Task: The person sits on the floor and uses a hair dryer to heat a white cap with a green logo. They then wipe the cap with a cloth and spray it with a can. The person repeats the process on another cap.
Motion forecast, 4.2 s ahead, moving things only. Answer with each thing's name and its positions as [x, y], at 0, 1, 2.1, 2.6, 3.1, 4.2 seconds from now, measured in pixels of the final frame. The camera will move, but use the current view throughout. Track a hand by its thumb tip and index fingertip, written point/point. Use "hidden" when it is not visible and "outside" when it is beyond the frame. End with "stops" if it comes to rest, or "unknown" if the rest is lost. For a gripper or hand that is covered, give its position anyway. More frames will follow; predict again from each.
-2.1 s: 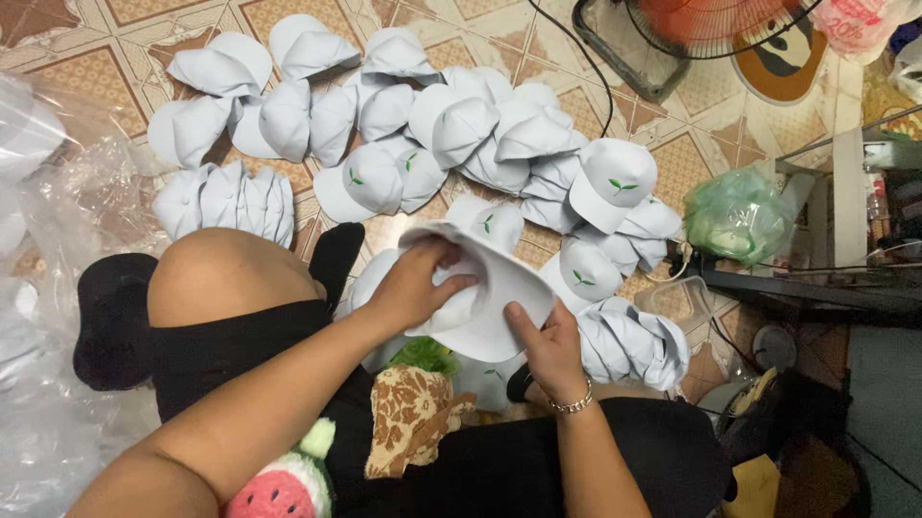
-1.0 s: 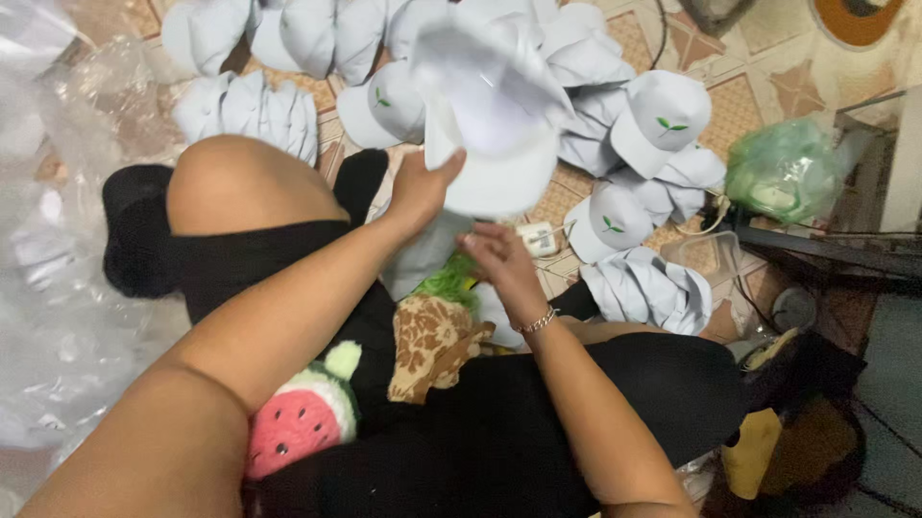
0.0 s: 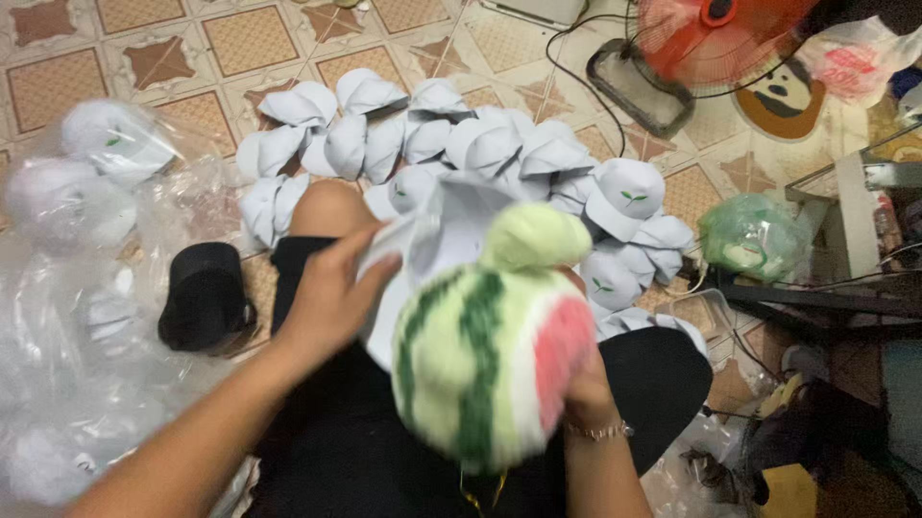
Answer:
white cap with green sprout logo: [432, 237] [341, 300] [431, 187] [417, 341] [388, 369] [402, 362]
watermelon plush toy: [490, 353] [394, 258] [458, 176] [453, 324] hidden hidden
brown patterned and green cloth: [413, 303] [413, 303] [466, 321] [558, 309] [480, 345] [457, 362]
left hand: [392, 263]/[389, 233] [313, 308]/[286, 266] [414, 176]/[406, 151] [407, 314]/[417, 280] [389, 343]/[409, 304] [394, 322]/[407, 309]
right hand: [538, 375]/[532, 281] [435, 284]/[478, 222] [497, 292]/[491, 295] [522, 389]/[508, 357] [420, 403]/[411, 347] [441, 353]/[442, 316]

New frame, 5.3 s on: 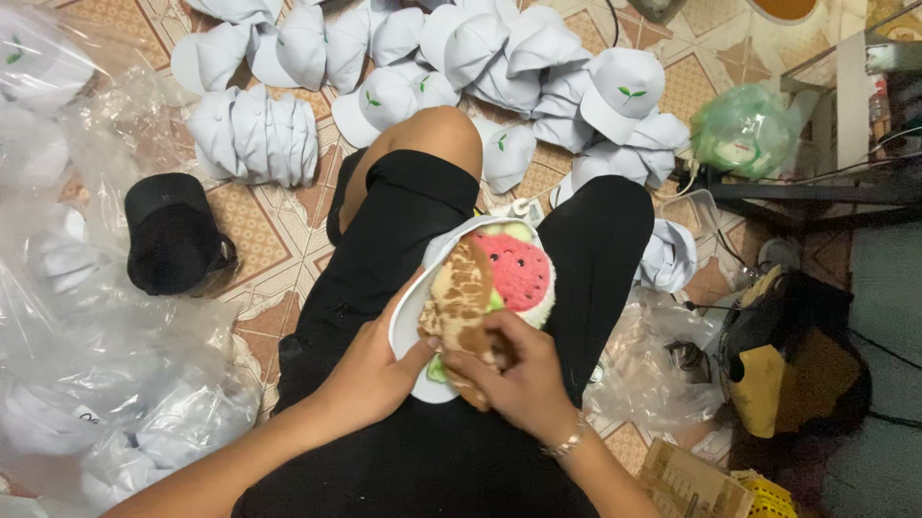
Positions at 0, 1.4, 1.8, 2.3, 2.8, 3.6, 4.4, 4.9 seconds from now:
white cap with green sprout logo: [449, 295] [455, 299] [465, 311] [464, 289] [464, 302] [514, 295] [456, 290] [459, 290]
watermelon plush toy: [511, 273] [509, 284] [526, 276] [516, 270] [521, 284] hidden [526, 307] [525, 297]
brown patterned and green cloth: [461, 309] [448, 288] [464, 301] [454, 275] [464, 295] hidden [466, 279] [464, 284]
left hand: [436, 338]/[429, 265] [418, 360]/[408, 384] [425, 348]/[423, 280] [419, 324]/[431, 266] [435, 332]/[449, 280] [462, 363]/[460, 347] [414, 322]/[410, 354] [422, 345]/[411, 357]
right hand: [457, 353]/[475, 333] [437, 338]/[430, 339] [473, 339]/[470, 311] [436, 307]/[439, 298] [456, 348]/[455, 347] [500, 315]/[500, 299] [430, 320]/[436, 322] [439, 326]/[440, 319]

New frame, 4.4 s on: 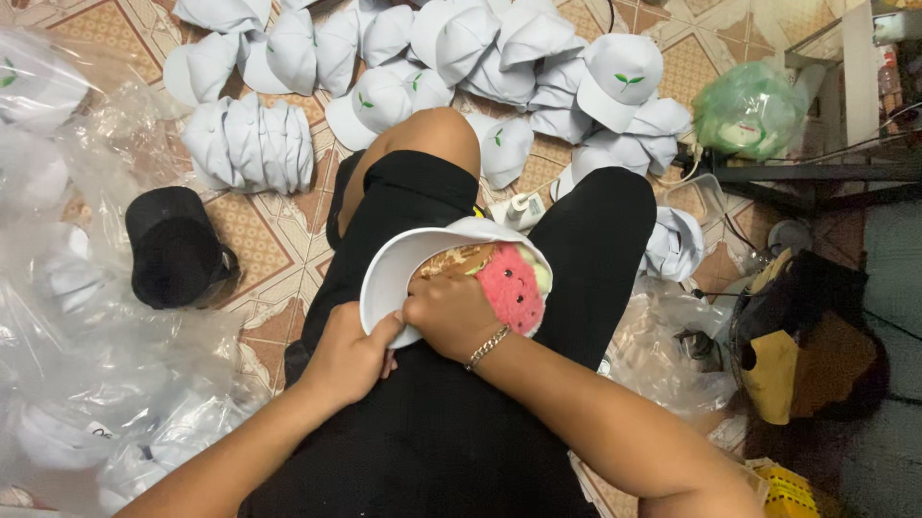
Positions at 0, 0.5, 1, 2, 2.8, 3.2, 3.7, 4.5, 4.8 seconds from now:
white cap with green sprout logo: [439, 276] [443, 276] [419, 240] [413, 56] [446, 196] [414, 235] [422, 229] [425, 240] [425, 222]
watermelon plush toy: [511, 288] [510, 278] [495, 267] [456, 76] hidden hidden hidden hidden hidden
brown patterned and green cloth: [451, 265] [450, 270] [455, 241] [420, 58] hidden hidden hidden hidden hidden
navy and yellow cloth: hidden [479, 211] [479, 211] [471, 239] [492, 260] [473, 296] [480, 278] [488, 274] [470, 279]
left hand: [400, 312]/[399, 344] [409, 334]/[401, 346] [386, 262]/[390, 288] [400, 86]/[403, 103] [420, 248]/[436, 228] [413, 244]/[426, 237] [414, 243]/[414, 240] [403, 271]/[409, 255] [418, 222]/[426, 207]
right hand: [418, 308]/[424, 310] [427, 314]/[428, 307] [450, 282]/[442, 279] [461, 246]/[474, 242] [486, 308]/[478, 251] [434, 341]/[430, 288] [430, 283]/[432, 276] [412, 302]/[421, 304] [437, 289]/[430, 237]

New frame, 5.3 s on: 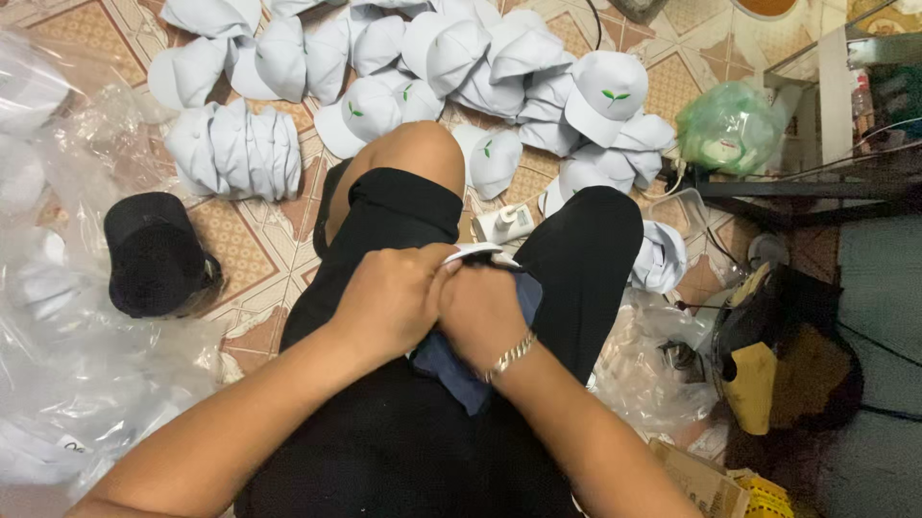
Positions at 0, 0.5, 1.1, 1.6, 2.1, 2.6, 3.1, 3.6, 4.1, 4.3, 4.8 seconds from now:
white cap with green sprout logo: [468, 259] [447, 255] [452, 267] [435, 272] [435, 283] [453, 271] [454, 273] [459, 287] [486, 355] [483, 364] [481, 379]
watermelon plush toy: hidden hidden hidden [529, 352] hidden hidden hidden [515, 327] hidden hidden hidden
navy and yellow cloth: [468, 345] [474, 335] [474, 339] [490, 308] [498, 315] [480, 336] [477, 311] [483, 286] hidden hidden hidden
left hand: [457, 261]/[457, 254] [463, 245]/[454, 219] [465, 249]/[468, 237] [396, 313]/[398, 285] [412, 315]/[408, 279] [422, 316]/[415, 271] [430, 309]/[422, 310] [412, 333]/[416, 264] [444, 396]/[493, 394] [454, 399]/[476, 389] [448, 328]/[431, 269]
right hand: [447, 292]/[456, 289] [466, 304]/[471, 262] [456, 292]/[468, 261] [426, 343]/[412, 325] [433, 340]/[430, 305] [469, 370]/[483, 303] [464, 343]/[470, 315] [415, 320]/[415, 309] [532, 365]/[575, 328] [532, 314]/[539, 272] [494, 354]/[512, 307]

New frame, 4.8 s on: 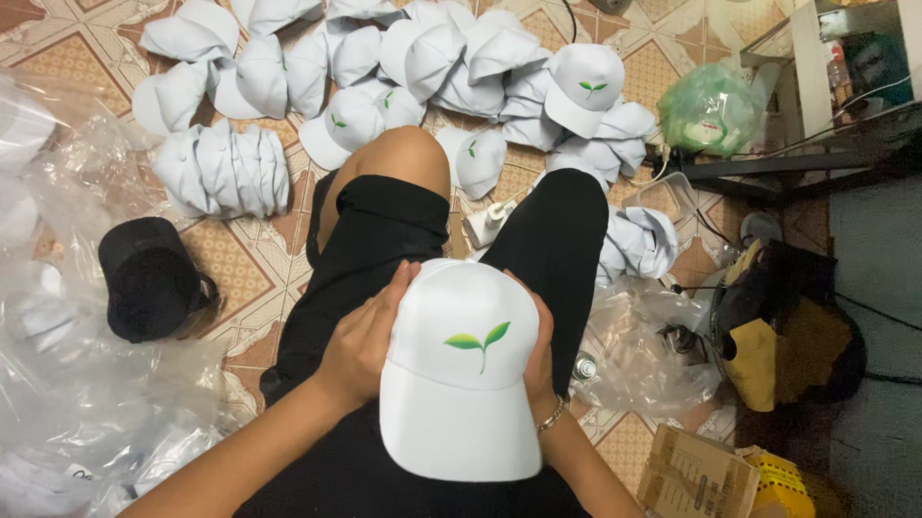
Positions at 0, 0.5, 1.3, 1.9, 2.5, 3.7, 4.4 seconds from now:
white cap with green sprout logo: [461, 367] [457, 252] [463, 309] [467, 355] [486, 148] [427, 7] [452, 24]
white hair dryer: [490, 223] [490, 223] [490, 223] [490, 223] hidden [487, 213] [596, 50]
left hand: [423, 320]/[398, 262] [410, 277]/[409, 217] [412, 331]/[447, 304] [433, 340]/[396, 251] [393, 239]/[448, 191] [415, 62]/[427, 34] [451, 82]/[459, 58]
right hand: [475, 343]/[491, 296] [441, 310]/[425, 275] [480, 346]/[508, 333] [507, 321]/[525, 269] [532, 135]/[581, 73] [498, 225]/[505, 237] [556, 110]/[562, 112]

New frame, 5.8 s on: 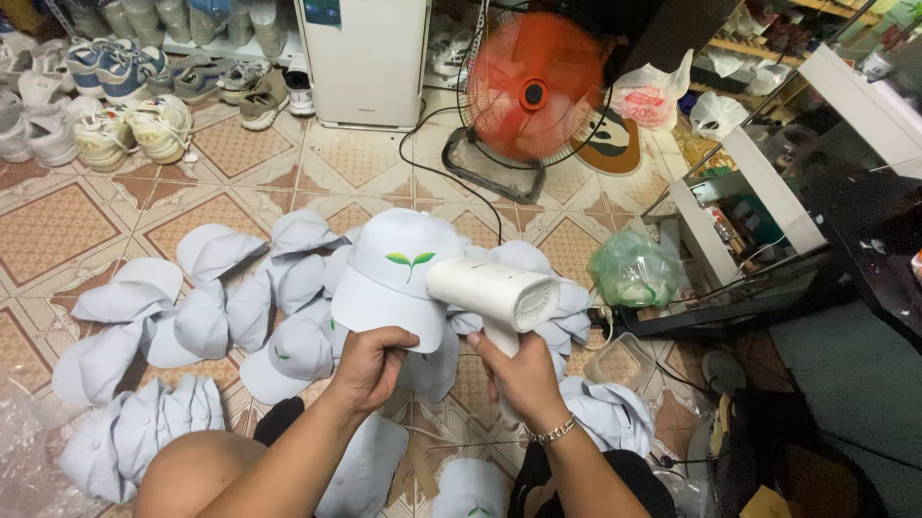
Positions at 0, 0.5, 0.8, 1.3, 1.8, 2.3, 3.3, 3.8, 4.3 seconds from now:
white cap with green sprout logo: [399, 278] [399, 283] [395, 284] [388, 281] [389, 280] [390, 285] [379, 287] [379, 293] [376, 281]
white hair dryer: [494, 295] [509, 288] [497, 296] [496, 296] [477, 310] [505, 289] [470, 311] [498, 290] [480, 305]
left hand: [409, 336]/[406, 304] [406, 349]/[404, 320] [405, 348]/[405, 322] [398, 345]/[399, 315] [400, 343]/[399, 321] [397, 353]/[394, 343] [392, 353]/[392, 353] [388, 356]/[389, 352] [384, 349]/[389, 322]
right hand: [474, 336]/[483, 340] [480, 331]/[485, 338] [474, 335]/[482, 341] [467, 338]/[472, 345] [459, 350]/[465, 354] [472, 338]/[478, 347] [459, 356]/[469, 347] [472, 341]/[481, 342] [462, 349]/[470, 351]

